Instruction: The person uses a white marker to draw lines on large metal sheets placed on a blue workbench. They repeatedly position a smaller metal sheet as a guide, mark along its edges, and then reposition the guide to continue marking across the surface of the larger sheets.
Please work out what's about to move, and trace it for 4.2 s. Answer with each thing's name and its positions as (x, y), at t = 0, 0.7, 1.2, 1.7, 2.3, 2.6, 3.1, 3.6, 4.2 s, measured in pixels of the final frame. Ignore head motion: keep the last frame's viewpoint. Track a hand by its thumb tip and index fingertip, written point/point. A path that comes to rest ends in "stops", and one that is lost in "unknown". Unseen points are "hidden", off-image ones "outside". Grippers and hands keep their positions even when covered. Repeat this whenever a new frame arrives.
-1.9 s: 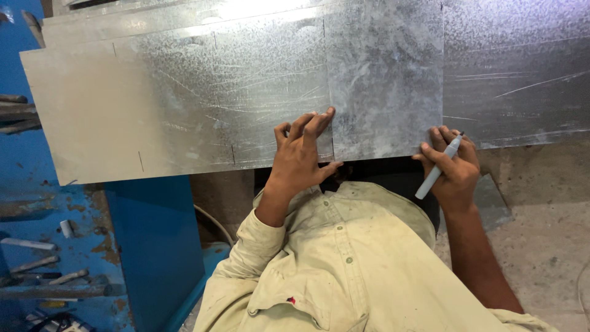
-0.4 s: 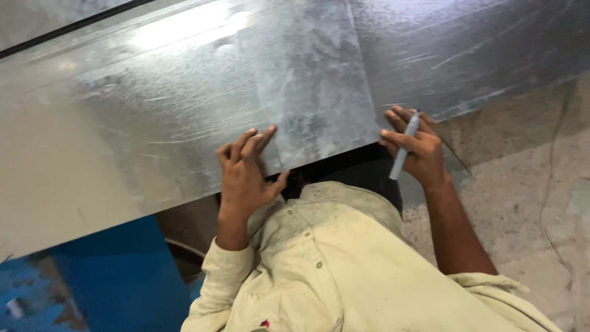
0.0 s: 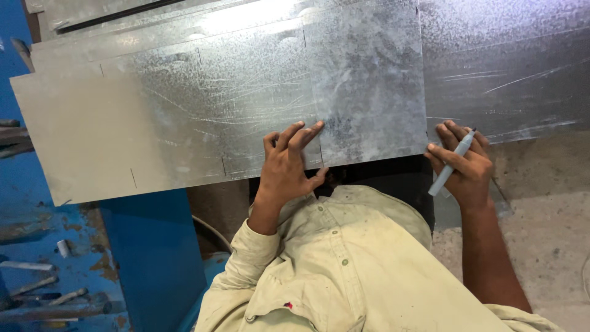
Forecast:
white marker pen: (452, 163) (448, 161) (533, 103) (472, 18) (465, 19) (464, 16) (481, 26) (479, 146) (487, 147)
small rectangular metal guide sheet: (366, 83) (365, 83) (377, 78) (379, 79) (374, 81) (374, 80) (376, 78) (377, 76) (380, 71)
left hand: (327, 165)/(311, 129) (327, 164)/(310, 127) (358, 149)/(350, 85) (382, 95)/(401, 50) (381, 100)/(413, 54) (382, 101)/(413, 52) (382, 104)/(417, 52) (382, 108)/(420, 53) (382, 106)/(413, 56)
right hand: (425, 151)/(430, 146) (424, 149)/(428, 146) (520, 80)/(502, 70) outside/(461, 13) outside/(451, 15) outside/(453, 15) (463, 6)/(466, 21) (464, 127)/(467, 131) (470, 124)/(473, 130)

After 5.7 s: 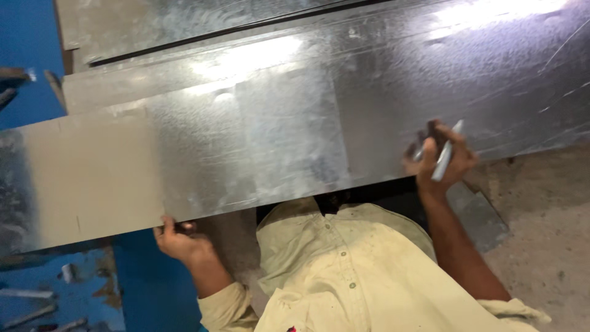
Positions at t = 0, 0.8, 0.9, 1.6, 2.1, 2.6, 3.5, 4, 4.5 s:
white marker pen: (447, 151) (376, 177) (358, 180) (398, 192) (395, 181) (394, 183) (394, 184) (406, 180) (411, 182)
small rectangular metal guide sheet: (292, 134) (251, 137) (241, 137) (345, 134) (341, 124) stops
long galvanized metal sheet with tick marks: (290, 136) (231, 150) (230, 149) (248, 146) stops
left hand: (165, 215)/(162, 210) (243, 136)/(205, 132) (240, 134)/(202, 133) (313, 212)/(292, 162) (312, 202)/(291, 157) (312, 201)/(289, 157) (311, 200)/(286, 157) (312, 200)/(283, 159) (310, 198)/(282, 161)
right hand: (426, 142)/(437, 131) (350, 169)/(357, 159) (337, 176)/(342, 164) (377, 196)/(380, 174) (379, 181)/(379, 164) (375, 185)/(375, 167) (373, 183)/(376, 168) (379, 185)/(388, 165) (390, 178)/(392, 168)

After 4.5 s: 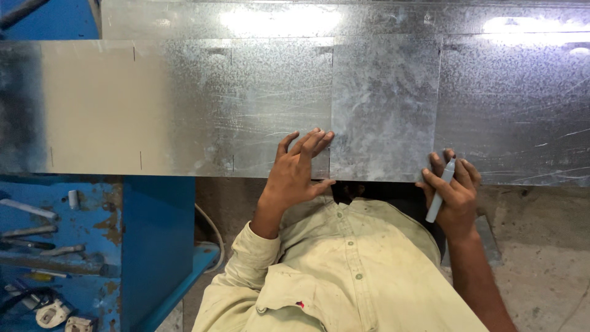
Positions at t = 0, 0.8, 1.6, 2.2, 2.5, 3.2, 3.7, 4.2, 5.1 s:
white marker pen: (441, 189) (442, 190) (443, 188) (448, 190) (449, 188) (530, 178) (507, 117) (466, 64) (462, 76)
left hand: (334, 180)/(320, 135) (335, 181)/(323, 136) (329, 177)/(322, 134) (330, 177)/(324, 132) (330, 175)/(325, 131) (324, 164)/(305, 116) (368, 141)/(380, 78) (373, 113)/(415, 82) (370, 117)/(417, 84)
right hand: (418, 180)/(424, 170) (418, 178)/(425, 173) (423, 181)/(426, 171) (428, 178)/(431, 176) (428, 178)/(432, 175) (538, 176)/(517, 153) (488, 99)/(499, 98) (448, 48)/(452, 63) (452, 57)/(453, 66)

